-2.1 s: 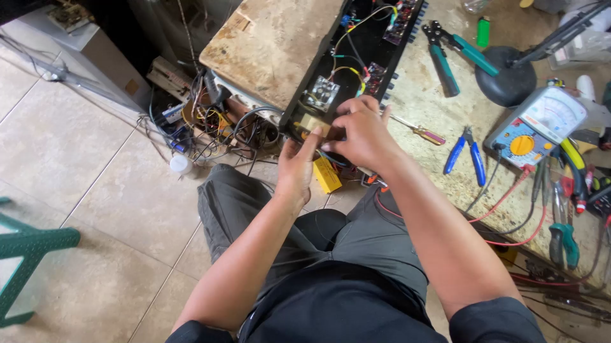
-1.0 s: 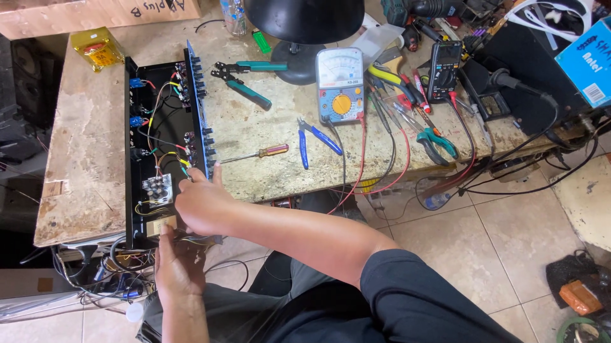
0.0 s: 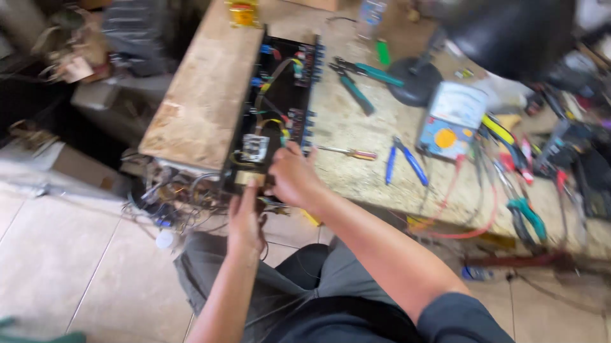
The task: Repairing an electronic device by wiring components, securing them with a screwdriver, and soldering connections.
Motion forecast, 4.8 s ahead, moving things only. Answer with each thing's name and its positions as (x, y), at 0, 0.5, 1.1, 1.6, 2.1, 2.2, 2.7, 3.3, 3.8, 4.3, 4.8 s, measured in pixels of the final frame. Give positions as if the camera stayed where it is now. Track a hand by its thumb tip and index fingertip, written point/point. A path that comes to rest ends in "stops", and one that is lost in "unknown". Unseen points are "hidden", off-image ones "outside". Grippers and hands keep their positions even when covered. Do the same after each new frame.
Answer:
small beige metal transformer with wire leads: (250, 178) (255, 172) (253, 174) (256, 167) (255, 167) (255, 167) (258, 166) (256, 165) (254, 165) (256, 165) (259, 165)
left hand: (255, 177)/(239, 194) (250, 178)/(250, 182) (248, 176)/(250, 182) (254, 172)/(260, 182) (253, 173)/(258, 185) (253, 174)/(259, 185) (254, 173)/(255, 181) (254, 169)/(256, 181) (255, 167)/(256, 180) (253, 166)/(255, 177) (253, 169)/(254, 182)
right hand: (268, 193)/(269, 178) (278, 182)/(278, 172) (270, 186)/(273, 180) (272, 181)/(275, 176) (273, 178)/(278, 175) (275, 179)/(277, 176) (282, 175)/(282, 164) (280, 179)/(279, 174) (275, 180)/(276, 180) (278, 171)/(279, 167) (283, 176)/(286, 169)

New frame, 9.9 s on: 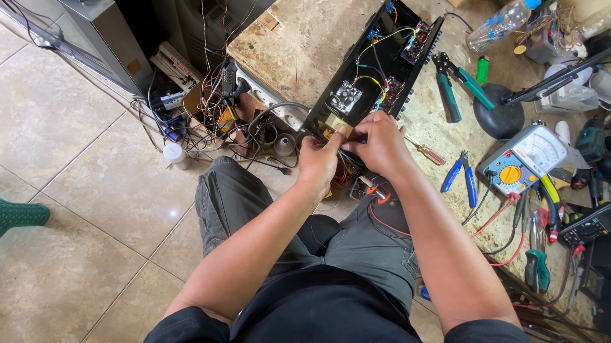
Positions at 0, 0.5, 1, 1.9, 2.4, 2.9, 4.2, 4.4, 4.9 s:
right hand: (349, 146)/(350, 142) (352, 149)/(353, 140) (348, 144)/(350, 143) (348, 175)/(358, 163) (354, 155)/(349, 154) (357, 164)/(349, 157) (362, 140)/(365, 138) (356, 160)/(358, 154) (357, 148)/(354, 145)

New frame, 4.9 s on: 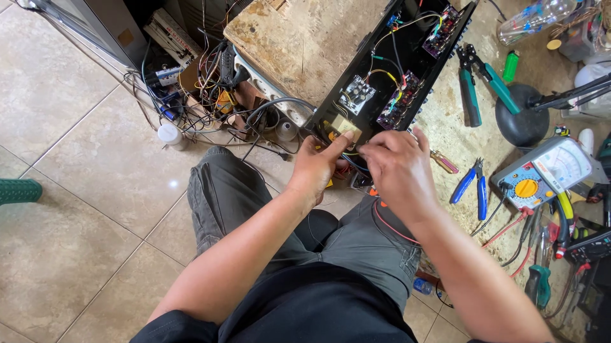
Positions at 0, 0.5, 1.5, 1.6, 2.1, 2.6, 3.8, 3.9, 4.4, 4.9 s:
left hand: (350, 130)/(334, 141) (351, 133)/(335, 140) (353, 132)/(334, 140) (350, 132)/(332, 141) (352, 132)/(334, 141) (352, 130)/(336, 142) (361, 150)/(344, 146) stops
right hand: (367, 156)/(364, 152) (367, 149)/(360, 151) (361, 147)/(359, 155) (363, 143)/(361, 150) (366, 150)/(361, 153) (366, 154)/(360, 156) (369, 137)/(368, 131) (367, 137)/(363, 133) stops

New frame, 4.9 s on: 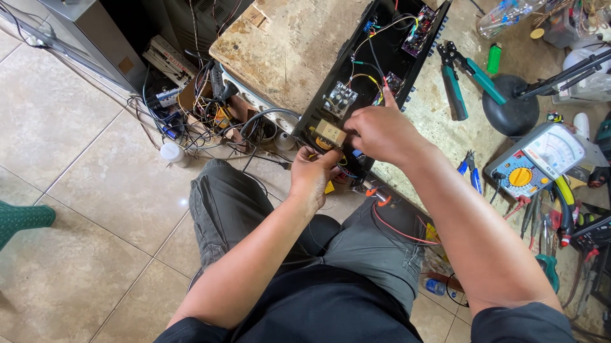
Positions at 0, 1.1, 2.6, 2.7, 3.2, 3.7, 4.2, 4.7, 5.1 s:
left hand: (343, 152)/(324, 151) (344, 149)/(325, 150) (340, 132)/(320, 133) (337, 136)/(320, 133) (332, 140)/(320, 136) (334, 139)/(320, 138) (327, 144)/(312, 144) (339, 132)/(323, 138) (340, 132)/(323, 137)
right hand: (355, 136)/(347, 134) (344, 149)/(348, 151) (346, 145)/(347, 144) (349, 152)/(352, 145) (337, 149)/(349, 143) (339, 151)/(345, 150) (345, 149)/(349, 150) (339, 143)/(346, 149) (342, 149)/(347, 152)

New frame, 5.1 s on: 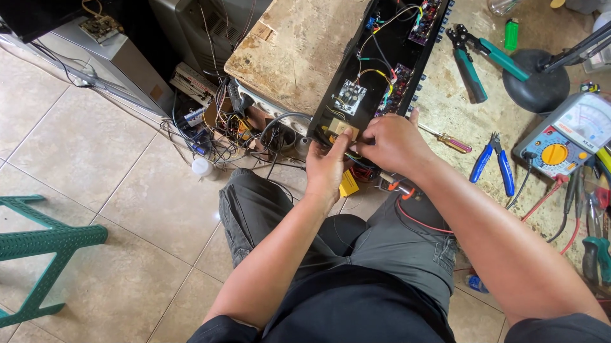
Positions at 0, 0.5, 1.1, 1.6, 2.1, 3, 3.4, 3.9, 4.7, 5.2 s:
right hand: (357, 145)/(362, 147) (364, 140)/(363, 138) (356, 152)/(357, 150) (354, 150)/(358, 148) (359, 148)/(358, 143) (356, 153)/(360, 152) (350, 158)/(357, 153) (364, 143)/(365, 137) (360, 139)/(364, 140) (361, 145)/(362, 143)

